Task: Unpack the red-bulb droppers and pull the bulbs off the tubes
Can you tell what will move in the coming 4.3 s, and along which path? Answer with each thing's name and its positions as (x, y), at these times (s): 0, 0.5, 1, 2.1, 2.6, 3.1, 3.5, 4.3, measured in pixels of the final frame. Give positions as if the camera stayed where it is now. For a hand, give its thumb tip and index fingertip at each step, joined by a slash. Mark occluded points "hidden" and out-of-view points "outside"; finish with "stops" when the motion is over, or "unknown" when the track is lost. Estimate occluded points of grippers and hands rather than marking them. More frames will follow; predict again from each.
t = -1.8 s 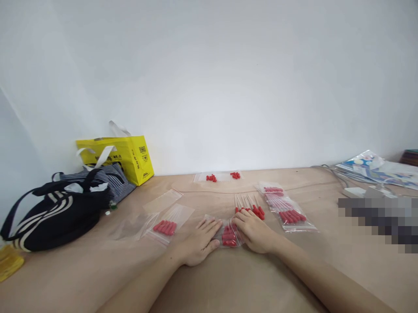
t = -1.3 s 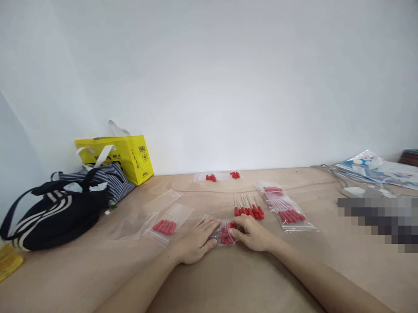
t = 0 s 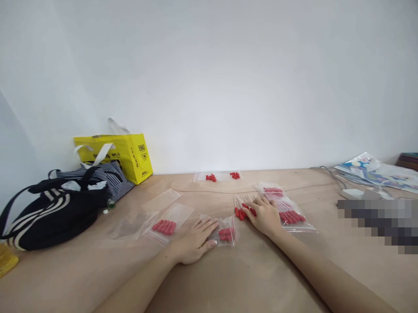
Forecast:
clear zip bag: (220, 231) (219, 231) (220, 234) (224, 234) (219, 232) (151, 200) (145, 211) (145, 211)
clear zip bag: (170, 223) (170, 223) (170, 223) (170, 223) (170, 223) (170, 223) (170, 223) (193, 228)
small bunch of red-bulb droppers: (222, 234) (222, 234) (226, 234) (255, 196) (236, 202) hidden hidden hidden
right hand: (245, 208)/(246, 207) (231, 240)/(228, 235) (231, 239)/(233, 237) (257, 199)/(255, 195) (236, 204)/(232, 205) (231, 206)/(234, 208) (232, 210)/(233, 206) (240, 214)/(237, 214)

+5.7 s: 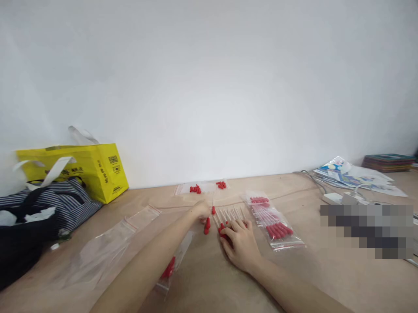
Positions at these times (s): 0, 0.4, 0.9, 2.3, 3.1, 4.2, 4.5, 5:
clear zip bag: (176, 257) (176, 257) (176, 257) (184, 259) (186, 256) (185, 251) stops
small bunch of red-bulb droppers: hidden hidden hidden (190, 255) (198, 253) (199, 248) stops
left hand: (215, 212)/(213, 210) (216, 221)/(215, 229) unknown
right hand: (223, 237)/(220, 236) (224, 217)/(223, 220) (215, 208)/(217, 208) (217, 257)/(224, 261) (213, 249)/(216, 267) (218, 265)/(212, 263) (213, 258)/(210, 261) (210, 257)/(210, 264)

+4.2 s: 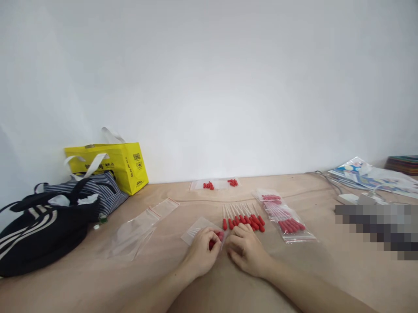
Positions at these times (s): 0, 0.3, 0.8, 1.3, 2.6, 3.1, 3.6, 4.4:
clear zip bag: (203, 237) (203, 236) (203, 235) (204, 237) (207, 246) stops
small bunch of red-bulb droppers: (216, 235) (215, 235) (216, 235) (217, 237) (213, 243) (214, 246) (217, 244) (231, 240)
left hand: (218, 243)/(220, 250) (218, 242)/(220, 249) (220, 246)/(224, 251) (212, 237)/(217, 243) (204, 256)/(208, 243) (204, 259)/(209, 245) (204, 257)/(208, 249) (199, 256)/(206, 244)
right hand: (233, 250)/(228, 248) (228, 244)/(226, 246) (226, 242)/(225, 248) (226, 248)/(227, 251) (223, 263)/(221, 249) (223, 263)/(220, 252) (227, 254)/(224, 250) (233, 244)/(234, 241)

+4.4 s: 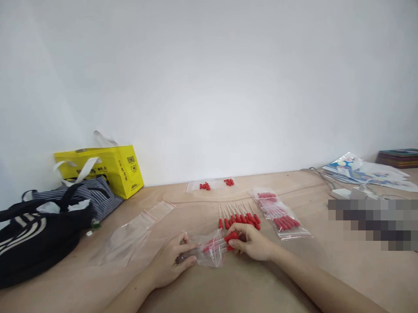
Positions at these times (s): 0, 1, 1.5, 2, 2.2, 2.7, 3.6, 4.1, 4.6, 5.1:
clear zip bag: (206, 250) (202, 252) (202, 252) (202, 252) (202, 252) (202, 252) (203, 256) (204, 257) (201, 258) (196, 254)
small bunch of red-bulb droppers: (226, 241) (228, 218) (232, 219) (229, 220) (231, 218) (228, 218) hidden hidden hidden hidden
small bunch of red-bulb droppers: (206, 250) (203, 244) (203, 244) (203, 244) (203, 244) (203, 244) (207, 254) (224, 250) (240, 208) (236, 215)
left hand: (194, 258)/(202, 246) (208, 201)/(214, 208) (208, 202)/(214, 209) (209, 202)/(214, 207) (209, 201)/(214, 207) (204, 215)/(207, 212) (197, 266)/(206, 246) (196, 265)/(204, 246) (194, 268)/(201, 248) (184, 250)/(186, 237)
right hand: (228, 245)/(229, 242) (229, 217)/(226, 220) (232, 223)/(231, 223) (224, 227)/(224, 220) (229, 222)/(230, 219) (226, 241)/(226, 242) (214, 260)/(214, 253) (232, 252)/(231, 252) (241, 209)/(238, 208) (234, 215)/(233, 220)

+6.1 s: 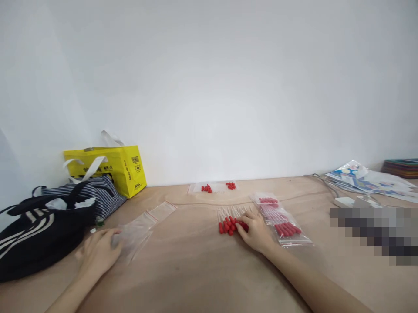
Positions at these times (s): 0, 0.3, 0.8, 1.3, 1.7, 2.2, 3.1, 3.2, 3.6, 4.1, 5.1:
clear zip bag: (285, 227) (285, 227) (286, 229) (251, 245) (207, 261) (203, 250) (207, 255) stops
left hand: (122, 235)/(119, 233) (176, 240)/(175, 236) (205, 242)/(205, 239) (202, 226)/(204, 229) (198, 249)/(196, 231) (206, 251)/(209, 235) (211, 248)/(220, 238) (213, 244)/(222, 242) (213, 244)/(222, 243) (215, 246)/(221, 249) (218, 244)/(223, 248)
right hand: (240, 224)/(236, 224) (265, 212)/(267, 213) (278, 229)/(285, 229) (255, 244)/(258, 237) (213, 259)/(209, 244) (226, 252)/(222, 252) (220, 246)/(222, 256) stops

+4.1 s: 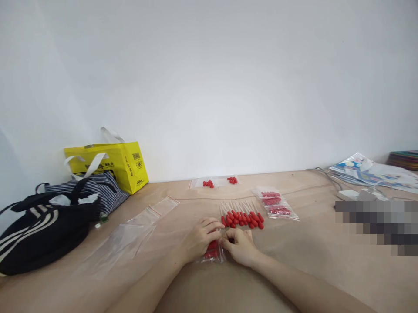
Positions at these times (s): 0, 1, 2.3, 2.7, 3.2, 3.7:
left hand: (218, 239)/(223, 242) (220, 237)/(225, 241) (204, 251)/(208, 232) (201, 249)/(197, 230) (201, 254)/(205, 233) (202, 256)/(205, 234)
right hand: (222, 240)/(226, 251) (224, 239)/(225, 249) (225, 251)/(214, 244) (219, 254)/(217, 255) (212, 254)/(208, 245) (211, 264)/(213, 254)

